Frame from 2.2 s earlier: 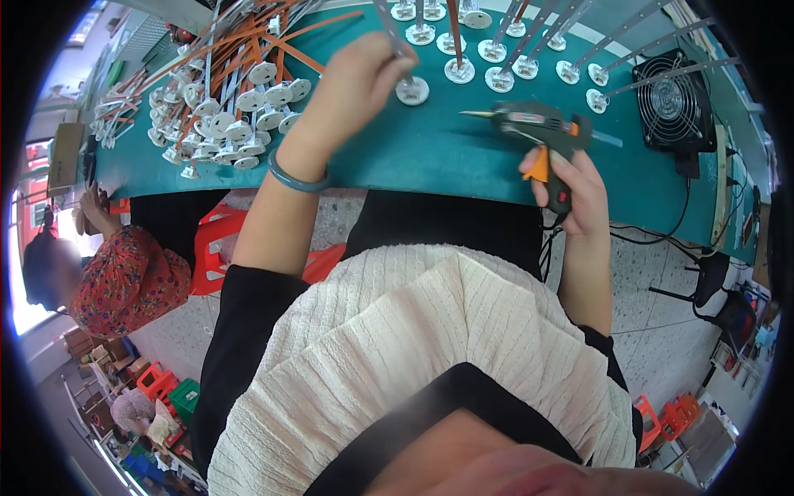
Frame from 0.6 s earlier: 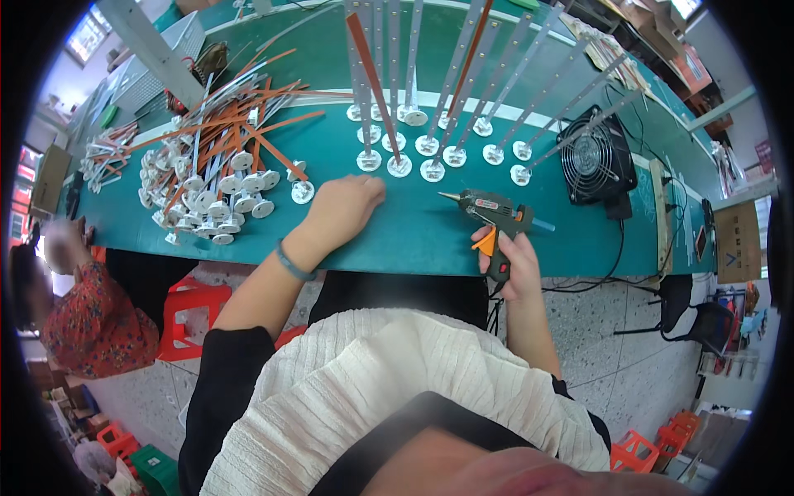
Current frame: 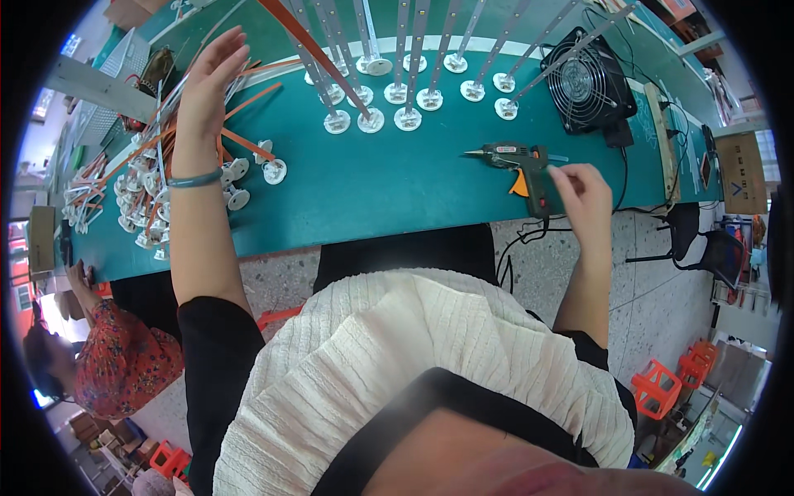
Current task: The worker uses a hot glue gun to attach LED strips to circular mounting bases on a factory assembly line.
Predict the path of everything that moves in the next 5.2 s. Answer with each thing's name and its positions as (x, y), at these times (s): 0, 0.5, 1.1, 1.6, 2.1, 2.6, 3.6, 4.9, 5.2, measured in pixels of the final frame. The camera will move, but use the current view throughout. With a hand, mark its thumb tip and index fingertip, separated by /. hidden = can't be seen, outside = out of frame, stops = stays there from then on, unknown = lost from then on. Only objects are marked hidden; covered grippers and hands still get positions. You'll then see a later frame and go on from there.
dark green hot glue gun: (521, 162) (521, 162) (521, 162) (521, 162) (521, 162) (521, 162) (521, 162) (494, 158) (439, 168)
LED strip with round white base: hidden hidden hidden hidden hidden (174, 85) (246, 156) (348, 119) (354, 118)
left hand: (241, 49)/(242, 32) (326, 72)/(320, 52) (330, 70)/(330, 66) (331, 73)/(334, 52) (325, 55)/(313, 22) (170, 85)/(172, 79) (326, 224)/(344, 204) (367, 146)/(355, 142) (366, 152)/(359, 147)
right hand: (554, 168)/(562, 178) (540, 167)/(539, 172) (555, 130)/(553, 126) (532, 95)/(532, 75) (560, 144)/(558, 127) (547, 180)/(562, 170) (372, 231)/(361, 174) (492, 193)/(491, 174) (445, 200)/(445, 168)

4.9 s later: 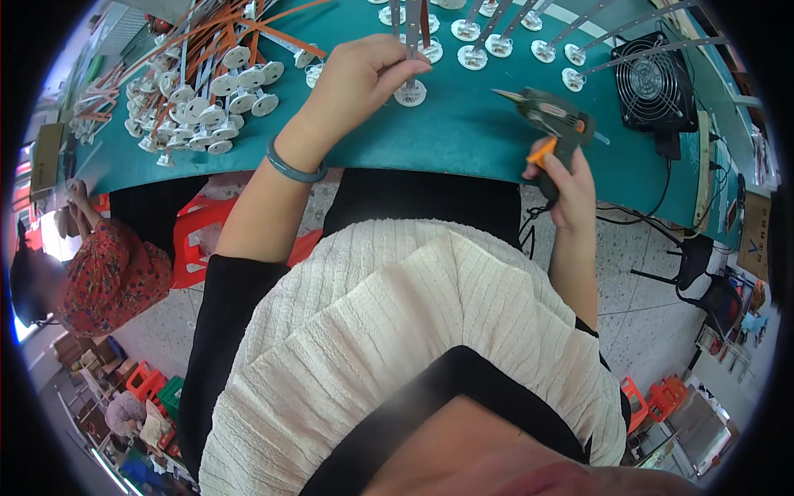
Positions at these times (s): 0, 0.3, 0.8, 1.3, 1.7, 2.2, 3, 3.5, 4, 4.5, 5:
dark green hot glue gun: (555, 122) (497, 113) (483, 111) (482, 112) (484, 113) (493, 111) (491, 106) (490, 105) (487, 115) (556, 138) (622, 164)
LED strip with round white base: (412, 37) (414, 39) (415, 42) (415, 44) (419, 48) (410, 50) (415, 48) (413, 49) (413, 51) (444, 40) (575, 55)
left hand: (427, 70)/(413, 64) (423, 76)/(415, 71) (424, 77)/(419, 70) (424, 76)/(420, 69) (426, 76)/(415, 71) (418, 76)/(423, 72) (419, 75)/(425, 71) (419, 76)/(425, 70) (419, 73)/(424, 70) (455, 82)/(449, 77) (556, 73)/(548, 64)
right hand: (544, 156)/(544, 137) (495, 149)/(501, 116) (477, 145)/(484, 118) (474, 146)/(485, 124) (477, 144)/(487, 122) (489, 143)/(493, 115) (482, 139)/(492, 110) (481, 138)/(492, 111) (480, 148)/(492, 125) (545, 172)/(541, 140) (607, 192)/(605, 156)

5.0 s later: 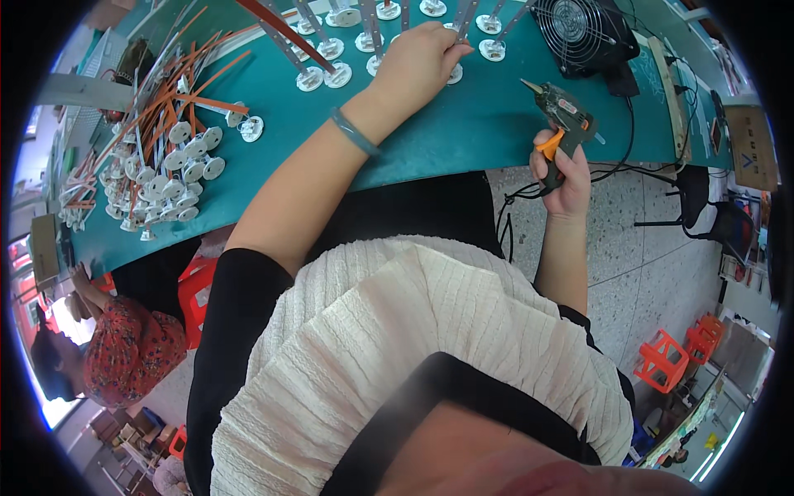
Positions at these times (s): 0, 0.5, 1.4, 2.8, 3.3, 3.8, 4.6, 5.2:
dark green hot glue gun: (564, 118) (589, 142) (520, 117) (533, 105) stops
LED strip with round white base: (464, 25) outside stops
left hand: (467, 50)/(457, 45) (437, 77)/(432, 52) (198, 101)/(199, 95) unknown
right hand: (561, 152)/(550, 116) (571, 173)/(565, 139) (520, 134)/(522, 122) unknown

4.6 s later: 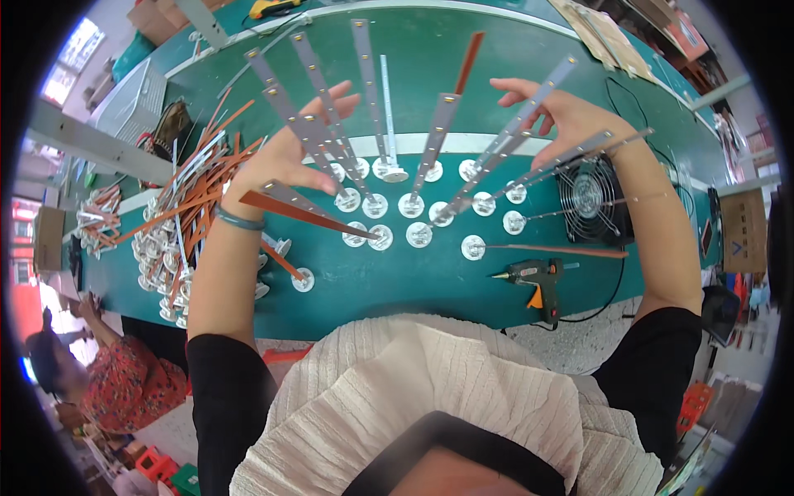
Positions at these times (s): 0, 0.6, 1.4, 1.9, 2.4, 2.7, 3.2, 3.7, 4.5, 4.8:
bunch of LED strips with white bases: (360, 136) (442, 127) (427, 107) (472, 29) (474, 38) (478, 39) (497, 27) (511, 33) (503, 77) (503, 77)
LED strip with round white base: hidden hidden hidden hidden hidden (430, 26) (305, 29) (307, 42) (355, 94) (351, 105)
left hand: (335, 195)/(341, 86) (440, 204)/(445, 89) (466, 109)/(465, 105) (342, 64)/(345, 57) (430, 70)/(426, 59) (425, 70)/(422, 67) (345, 69)/(345, 70) (346, 86)/(346, 86) (370, 157)/(368, 153) (367, 160)/(366, 155)
right hand: (537, 173)/(495, 82) (456, 163)/(422, 111) (427, 82)/(424, 73) outside (484, 4)/(483, 4) (481, 7)/(473, 1) outside (521, 7)/outside (605, 86)/(605, 65) (625, 205)/(644, 157)

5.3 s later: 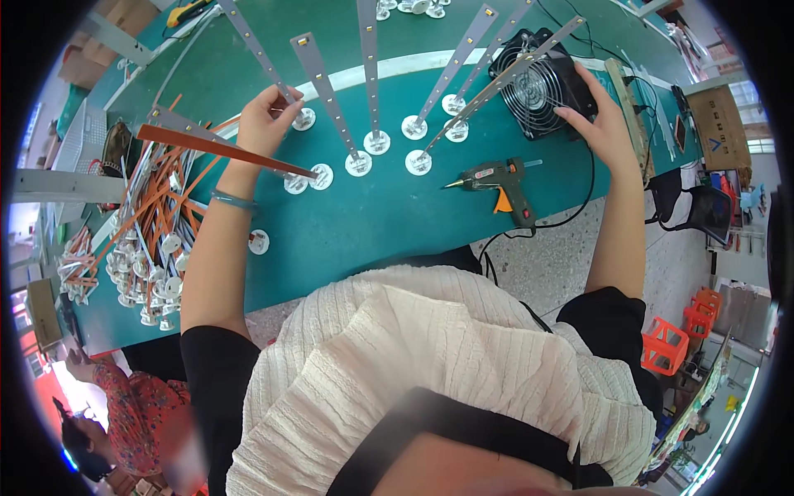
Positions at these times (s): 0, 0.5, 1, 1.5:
LED strip with round white base: (221, 141) (221, 141) (221, 141) (251, 136)
LED strip with round white base: (264, 60) (274, 87) stops
left hand: (299, 103)/(297, 96) (258, 129)/(245, 103) (292, 204)/(273, 167) (304, 180)/(300, 154)
right hand: (560, 110)/(576, 65) (558, 125)/(576, 92) (473, 189)/(472, 177) (432, 223)/(430, 217)

